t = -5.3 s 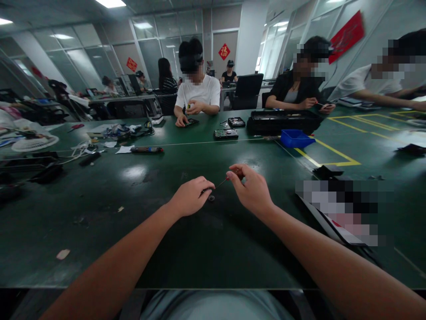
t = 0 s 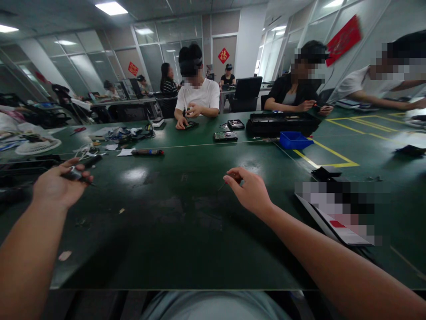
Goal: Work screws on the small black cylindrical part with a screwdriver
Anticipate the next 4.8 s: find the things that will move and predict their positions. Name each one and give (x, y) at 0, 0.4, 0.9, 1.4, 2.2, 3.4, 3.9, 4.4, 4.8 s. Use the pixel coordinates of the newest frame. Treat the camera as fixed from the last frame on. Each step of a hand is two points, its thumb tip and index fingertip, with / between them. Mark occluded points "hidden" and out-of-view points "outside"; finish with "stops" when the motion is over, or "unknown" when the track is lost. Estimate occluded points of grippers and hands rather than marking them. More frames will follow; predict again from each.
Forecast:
small black cylindrical part: (75, 174) (149, 166) (205, 184) (207, 189) (206, 186) stops
left hand: (78, 169)/(79, 163) (149, 163)/(155, 153) (208, 188)/(210, 177) (211, 193)/(215, 183) (211, 189)/(213, 178) stops
right hand: (226, 177)/(226, 175) (227, 177)/(227, 176) (225, 177)/(230, 178) (222, 182)/(226, 184) (231, 176)/(227, 174) (229, 176)/(225, 176) (230, 176)/(226, 178) (240, 165)/(235, 172) (237, 167)/(233, 172)

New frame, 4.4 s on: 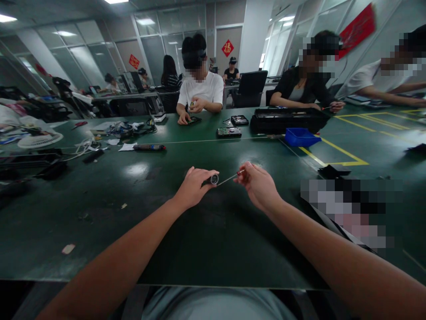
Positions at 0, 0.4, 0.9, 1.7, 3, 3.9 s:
small black cylindrical part: (211, 180) (210, 181) (209, 180) (208, 180) (209, 182) (203, 175)
small round metal end cap: (215, 179) (214, 180) (212, 179) (212, 179) (215, 181) (225, 183)
left hand: (214, 184)/(218, 174) (215, 186)/(217, 175) (212, 184)/(216, 173) (213, 185)/(215, 173) (213, 186)/(215, 175) (213, 174)/(209, 174)
right hand: (245, 162)/(240, 168) (243, 163)/(238, 169) (236, 168)/(232, 170) (237, 168)/(233, 170) (240, 167)/(237, 170) (244, 165)/(241, 168)

